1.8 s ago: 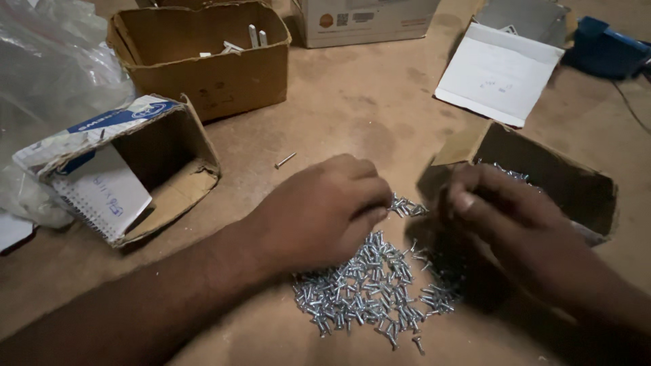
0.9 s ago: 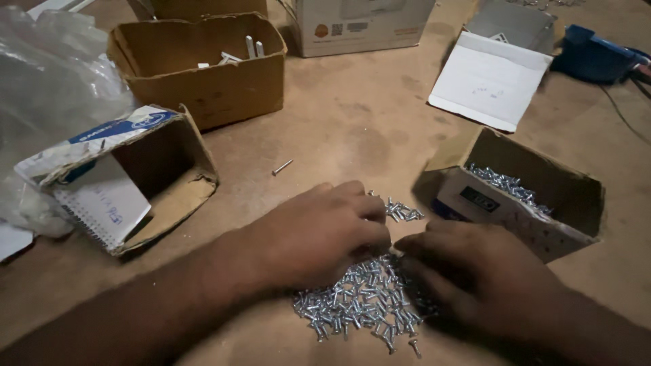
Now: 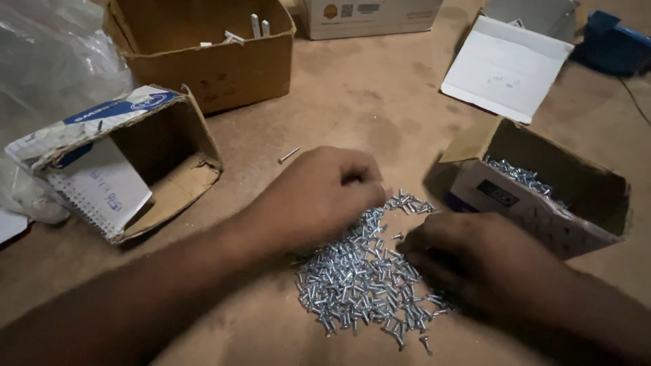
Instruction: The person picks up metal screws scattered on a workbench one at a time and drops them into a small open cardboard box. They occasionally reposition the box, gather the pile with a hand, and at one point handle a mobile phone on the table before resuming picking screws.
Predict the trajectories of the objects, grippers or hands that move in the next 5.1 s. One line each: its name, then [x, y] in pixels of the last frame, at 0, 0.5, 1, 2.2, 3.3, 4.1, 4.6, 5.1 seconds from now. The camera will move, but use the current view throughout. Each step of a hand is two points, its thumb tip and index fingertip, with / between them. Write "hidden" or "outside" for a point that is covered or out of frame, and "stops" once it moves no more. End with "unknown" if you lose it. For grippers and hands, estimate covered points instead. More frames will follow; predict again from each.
left hand: [380, 195]/[372, 207] [391, 252]/[386, 246] [387, 263]/[378, 265] [373, 154]/[368, 181] [392, 239]/[391, 240] [384, 224]/[384, 213] [386, 197]/[382, 198] [396, 231]/[383, 220]
right hand: [416, 270]/[404, 254] [563, 169]/[529, 194] [432, 249]/[422, 232] [433, 270]/[410, 253] [429, 257]/[419, 243] [436, 265]/[438, 265] [476, 215]/[484, 241] [454, 238]/[452, 242]

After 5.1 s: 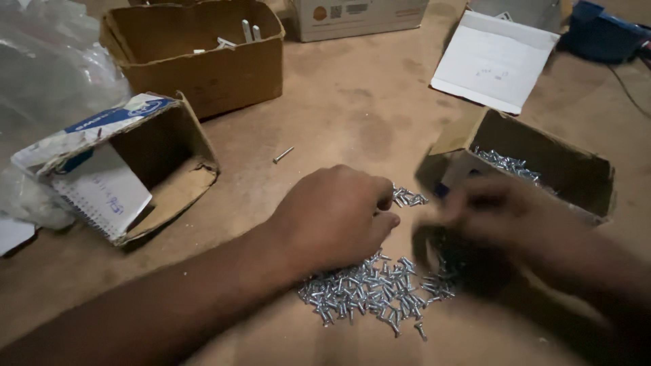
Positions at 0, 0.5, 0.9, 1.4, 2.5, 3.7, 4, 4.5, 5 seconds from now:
handful of silver screws: hidden [360, 171] [354, 183] hidden hidden hidden hidden hidden [307, 154]
left hand: [389, 224]/[377, 214] [376, 147]/[370, 165] [373, 192]/[366, 189] [360, 226]/[361, 226] [358, 234]/[357, 237] [373, 246]/[368, 243] [374, 210]/[369, 212] [378, 256]/[372, 235] [314, 113]/[321, 137]
right hand: [445, 228]/[444, 233] [449, 254]/[441, 242] [435, 240]/[440, 239] [515, 175]/[500, 204] [425, 237]/[419, 246] [484, 204]/[494, 228] [424, 274]/[420, 264] [544, 155]/[540, 215] outside/[620, 146]

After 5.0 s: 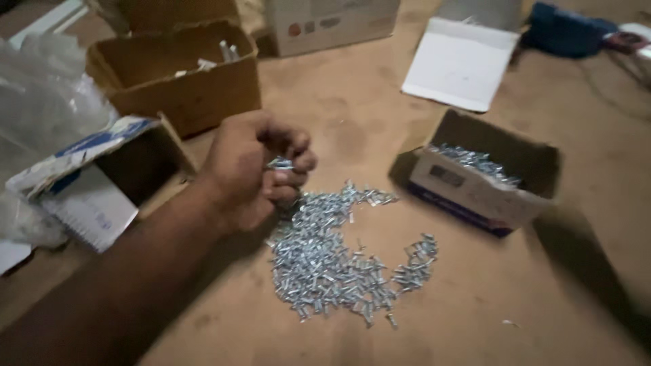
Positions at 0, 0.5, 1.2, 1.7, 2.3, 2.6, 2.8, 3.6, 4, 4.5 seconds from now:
pile of small silver screws: [328, 259] [328, 259] [328, 259] [328, 259] [315, 255] [316, 253] [330, 263] stops
left hand: [285, 125]/[292, 147] [490, 42]/[509, 93] [322, 97]/[338, 122] [339, 152]/[339, 148] [295, 127]/[299, 124] [286, 121]/[288, 112] [319, 160]/[323, 152] [323, 177]/[315, 170] [306, 166]/[295, 164] [357, 206]/[347, 200]
right hand: [610, 77]/[565, 137] [590, 51]/[521, 89] [418, 239]/[388, 195] [466, 188]/[491, 142] [388, 247]/[352, 208] [435, 281]/[391, 235] [467, 239]/[441, 192] [392, 260]/[373, 232] [384, 256]/[375, 234] [388, 262]/[379, 244]

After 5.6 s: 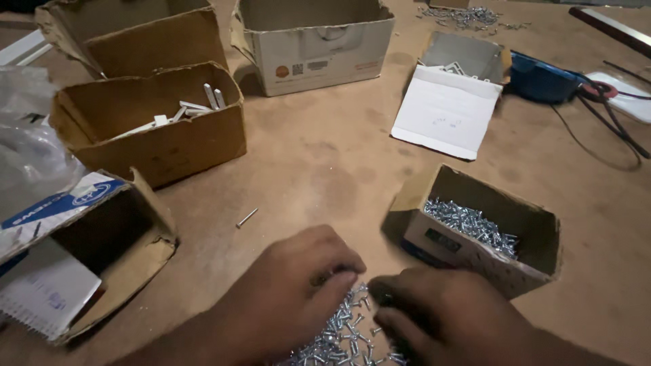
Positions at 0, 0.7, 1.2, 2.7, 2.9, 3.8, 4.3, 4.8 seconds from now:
left hand: [348, 281]/[355, 273] [309, 217]/[314, 224] [344, 271]/[340, 262] [367, 326]/[351, 319] [360, 316]/[344, 310] [302, 218]/[310, 225] [354, 343]/[345, 334] [346, 302]/[343, 298]
right hand: [385, 318]/[376, 295] [435, 300]/[419, 279] [389, 289]/[395, 281] [455, 266]/[453, 273] [410, 302]/[402, 297] [395, 326]/[374, 310] [460, 256]/[438, 258] [398, 339]/[387, 324]

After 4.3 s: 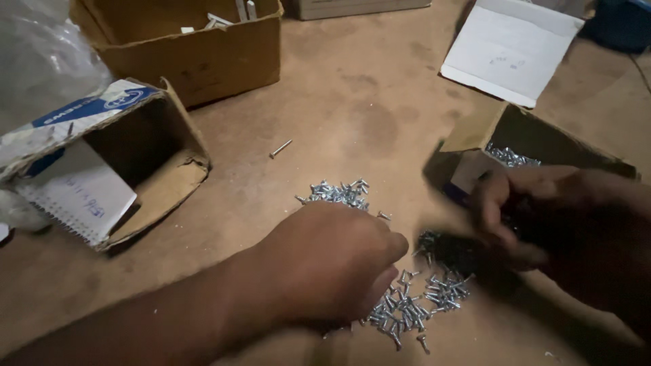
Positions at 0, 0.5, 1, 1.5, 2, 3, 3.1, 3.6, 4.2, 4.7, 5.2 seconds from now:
handful of silver screws: hidden hidden [523, 240] hidden hidden hidden hidden [480, 221] [505, 226] hidden hidden
left hand: [389, 279]/[378, 270] [384, 239]/[379, 236] [378, 252]/[372, 250] [349, 148]/[351, 170] [383, 250]/[378, 244] [378, 289]/[365, 282] [378, 282]/[365, 276] [383, 213]/[381, 220] [356, 182]/[365, 195] [391, 284]/[394, 285] [373, 281]/[367, 279]
right hand: [519, 202]/[491, 203] [428, 282]/[415, 268] [508, 201]/[517, 251] [395, 275]/[390, 261] [506, 188]/[504, 217] [452, 257]/[446, 251] [432, 277]/[413, 262] [479, 237]/[466, 239] [481, 201]/[486, 243] [464, 259]/[462, 255] [421, 315]/[408, 300]

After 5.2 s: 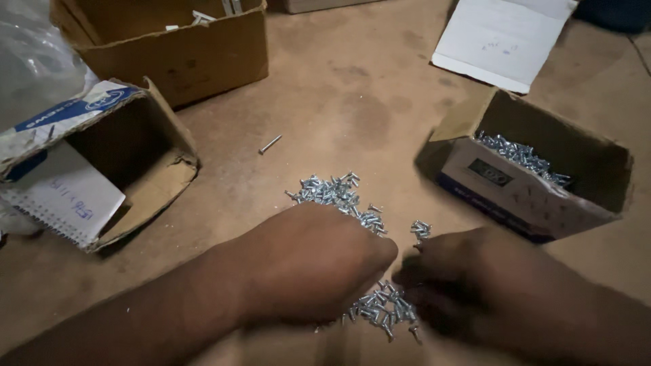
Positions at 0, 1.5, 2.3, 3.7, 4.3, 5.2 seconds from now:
left hand: [365, 274]/[360, 272] [318, 154]/[335, 167] [540, 14]/[548, 79] [358, 227]/[367, 226] [392, 143]/[400, 161] [416, 243]/[419, 237]
right hand: [415, 306]/[403, 292] outside/[608, 174] outside/[570, 78] [450, 244]/[442, 237] [459, 261]/[446, 257] [468, 252]/[453, 246]

